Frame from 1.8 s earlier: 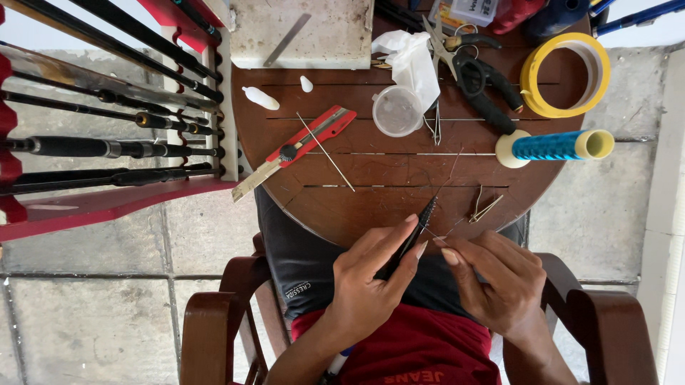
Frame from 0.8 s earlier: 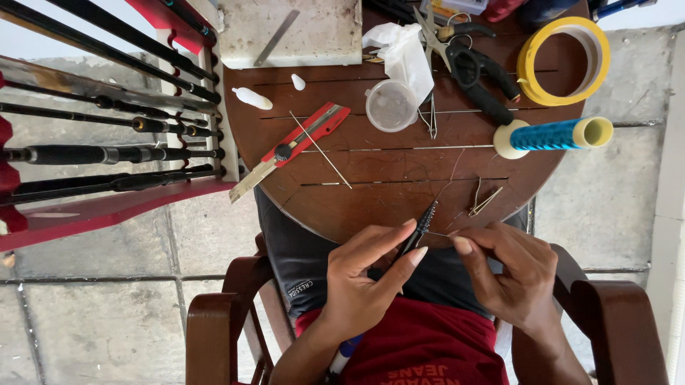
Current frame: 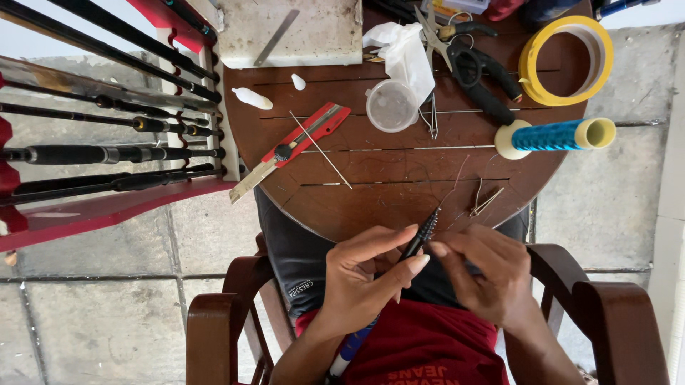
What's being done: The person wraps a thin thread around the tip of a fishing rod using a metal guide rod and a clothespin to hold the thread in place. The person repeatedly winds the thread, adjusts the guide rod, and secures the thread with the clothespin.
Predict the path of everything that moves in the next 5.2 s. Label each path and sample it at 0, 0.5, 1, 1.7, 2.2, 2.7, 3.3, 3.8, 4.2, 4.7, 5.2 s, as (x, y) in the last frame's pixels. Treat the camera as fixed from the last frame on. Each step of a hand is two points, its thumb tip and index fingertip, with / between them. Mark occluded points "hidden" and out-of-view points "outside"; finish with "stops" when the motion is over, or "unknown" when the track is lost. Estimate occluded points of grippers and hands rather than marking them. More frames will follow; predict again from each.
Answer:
black and blue fishing rod: (411, 250) (398, 241) (383, 217) (353, 284) (363, 208) (353, 206) (355, 207) (359, 223) (366, 232) (369, 235) (368, 227)
thin pale stick: (321, 150) (321, 150) (321, 150) (307, 141) (435, 130) (435, 146) (435, 146) (438, 221) (429, 245) (434, 247) (433, 238)
thin blue thread: (431, 243) (414, 238) hidden hidden hidden (381, 204) (381, 207) hidden hidden hidden hidden
left hand: (421, 264)/(417, 229) (415, 243)/(407, 212) (396, 214)/(391, 189) (386, 217)/(386, 233) (376, 210)/(370, 185) (365, 210)/(352, 183) (367, 211)/(354, 185) (373, 223)/(362, 194) (380, 235)/(370, 209) (383, 238)/(373, 210) (381, 224)/(372, 197)
right hand: (434, 246)/(437, 246) (408, 255)/(417, 258) (398, 223)/(399, 210) (309, 158)/(325, 154) (442, 143)/(442, 145) (443, 144)/(443, 151) (442, 143)/(440, 150) (451, 233)/(460, 231) (435, 251)/(443, 249) (442, 255)/(450, 253) (445, 245)/(459, 237)

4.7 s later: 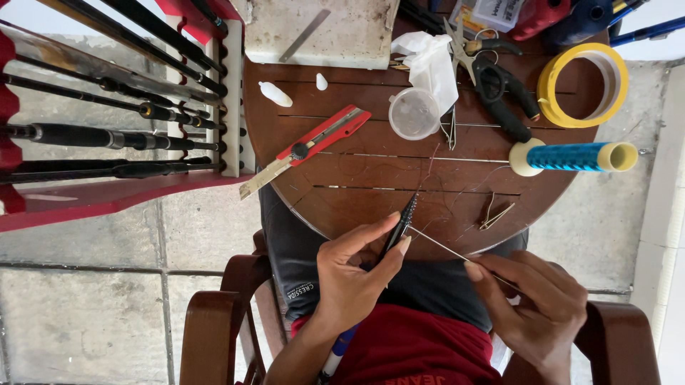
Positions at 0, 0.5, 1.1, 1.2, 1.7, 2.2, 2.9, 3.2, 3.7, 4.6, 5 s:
black and blue fishing rod: (393, 240) (388, 232) (372, 303) (371, 303) (396, 229) (403, 239) (399, 247) (404, 253) (403, 254) (413, 254) (413, 252)
thin pale stick: (459, 256) (460, 246) (330, 146) (331, 145) (338, 153) stops
metal nail clipper: (495, 216) (495, 216) (495, 216) (495, 216) (495, 215) (495, 214) (502, 230) (439, 210) (433, 217) (444, 219) (445, 218)
left hand: (407, 244)/(400, 214) (402, 229)/(394, 201) (418, 229)/(415, 226) (420, 227)/(415, 241) (409, 226)/(406, 200) (416, 240)/(410, 210) (417, 246)/(397, 200) (429, 255)/(417, 215) (423, 252)/(419, 218) (434, 250)/(431, 220) (434, 250)/(431, 219)
right hand: (468, 264)/(476, 263) (471, 254)/(487, 247) (344, 164)/(353, 163) (344, 162)/(351, 163) (444, 202)/(455, 206) (484, 208)/(500, 208) (520, 229)/(502, 226) (454, 239)/(446, 154) (457, 249)/(427, 206) (469, 245)/(441, 207) (467, 241)/(446, 211)

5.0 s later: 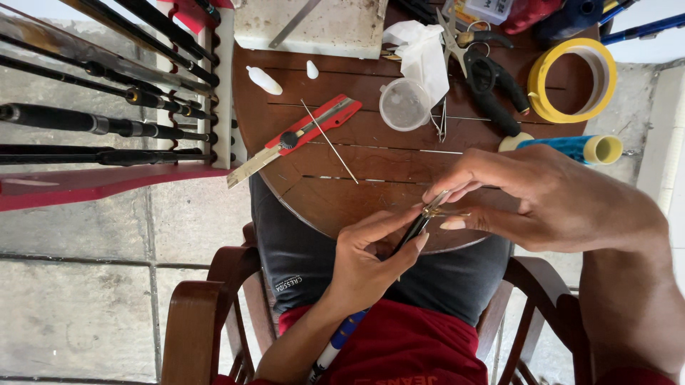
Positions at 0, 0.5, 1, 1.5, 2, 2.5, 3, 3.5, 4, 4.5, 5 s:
black and blue fishing rod: (404, 241) (404, 240) (402, 233) (396, 223) (408, 237) (403, 235) (397, 238) (386, 286) (384, 255) (380, 249) (308, 241)
metal nail clipper: (435, 204) (435, 203) (461, 171) (480, 195) (500, 203) stops
thin blue thread: hidden hidden hidden hidden hidden (448, 227) (445, 233) (451, 237) (442, 222) (423, 188) hidden
left hand: (424, 239)/(422, 208) (423, 238)/(421, 206) (417, 233)/(398, 183) (407, 228)/(399, 192) (429, 247)/(413, 214) (420, 243)/(410, 226) (411, 248)/(406, 232) (412, 247)/(420, 236) (402, 208)/(399, 228) (401, 196)/(399, 217) (306, 176)/(319, 190)
right hand: (457, 228)/(437, 198) (456, 224)/(435, 197) (472, 205)/(468, 135) (472, 201)/(493, 199) (462, 225)/(444, 188) (481, 242)/(478, 241) (484, 245)/(483, 245) (484, 245)/(485, 243) (472, 235)/(481, 224) (643, 99)/(678, 92) unknown

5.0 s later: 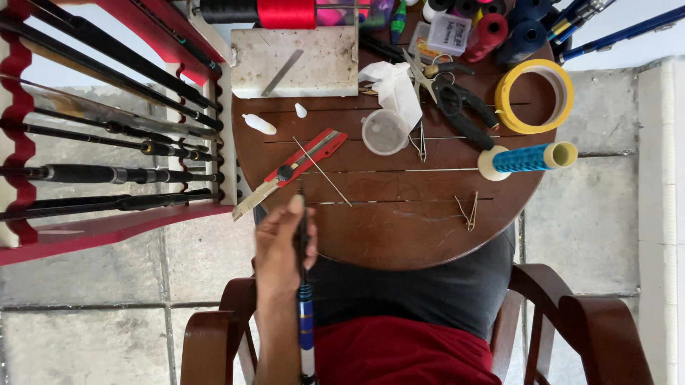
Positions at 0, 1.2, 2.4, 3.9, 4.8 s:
black and blue fishing rod: (303, 262) (369, 285) (362, 284) (363, 276) (354, 281)
thin blue thread: hidden (419, 251) (421, 240) (422, 231) (420, 226)
left hand: (296, 203)/(309, 215) (383, 250)/(383, 258) (388, 244)/(390, 248) (376, 238)/(389, 236) (383, 239)/(370, 238)

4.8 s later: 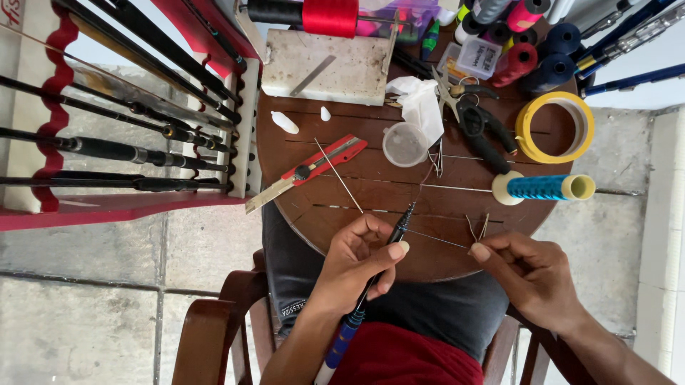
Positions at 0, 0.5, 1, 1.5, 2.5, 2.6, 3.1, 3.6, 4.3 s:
black and blue fishing rod: (370, 284) (373, 302) (379, 309) (391, 305) (389, 313) (387, 315) (370, 324) (367, 323) (354, 302)
thin blue thread: (438, 240) (439, 250) (445, 257) (449, 261) (452, 264) (451, 265) (448, 269) (444, 265) hidden
left hand: (404, 247)/(390, 245) (415, 266)/(396, 254) (420, 269)/(408, 257) (418, 261)/(432, 268) (435, 272)/(431, 272) (436, 274)/(436, 268) (436, 266)/(430, 267) (430, 255)/(425, 263) (409, 233)/(404, 243)
right hand: (477, 252)/(476, 259) (476, 261)/(479, 275) (476, 264)/(504, 290) (478, 268)/(507, 295) (476, 272)/(510, 300) (473, 273)/(508, 299) (463, 274)/(493, 299) (457, 271)/(488, 296) (421, 233)/(424, 201)

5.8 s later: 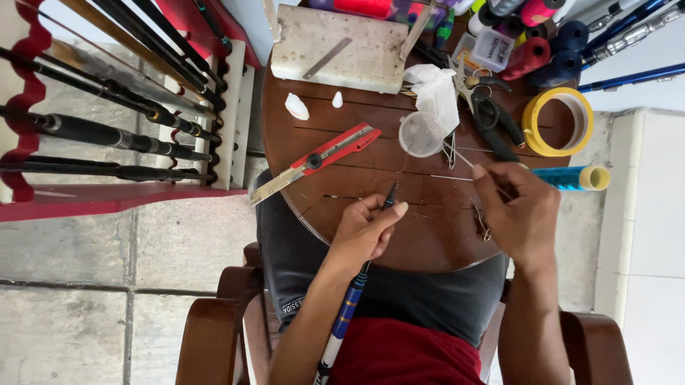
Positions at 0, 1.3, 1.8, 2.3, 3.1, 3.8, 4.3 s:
black and blue fishing rod: (362, 276) (362, 294) (365, 310) (366, 314) (363, 304) (362, 295) (363, 293)
thin pale stick: (467, 161) (469, 202) (455, 262) (453, 261) (473, 209) (465, 167) (469, 168)
left hand: (404, 207)/(395, 216) (409, 220)/(403, 231) (418, 233)/(412, 242) (422, 235)/(414, 245) (411, 226)/(406, 236) (407, 219)/(401, 230) (408, 217)/(403, 229)
right hand: (479, 168)/(482, 171) (486, 213)/(486, 221) (465, 271)/(471, 267) (462, 268)/(469, 266) (492, 224)/(498, 232) (473, 170)/(476, 174) (476, 173)/(481, 175)

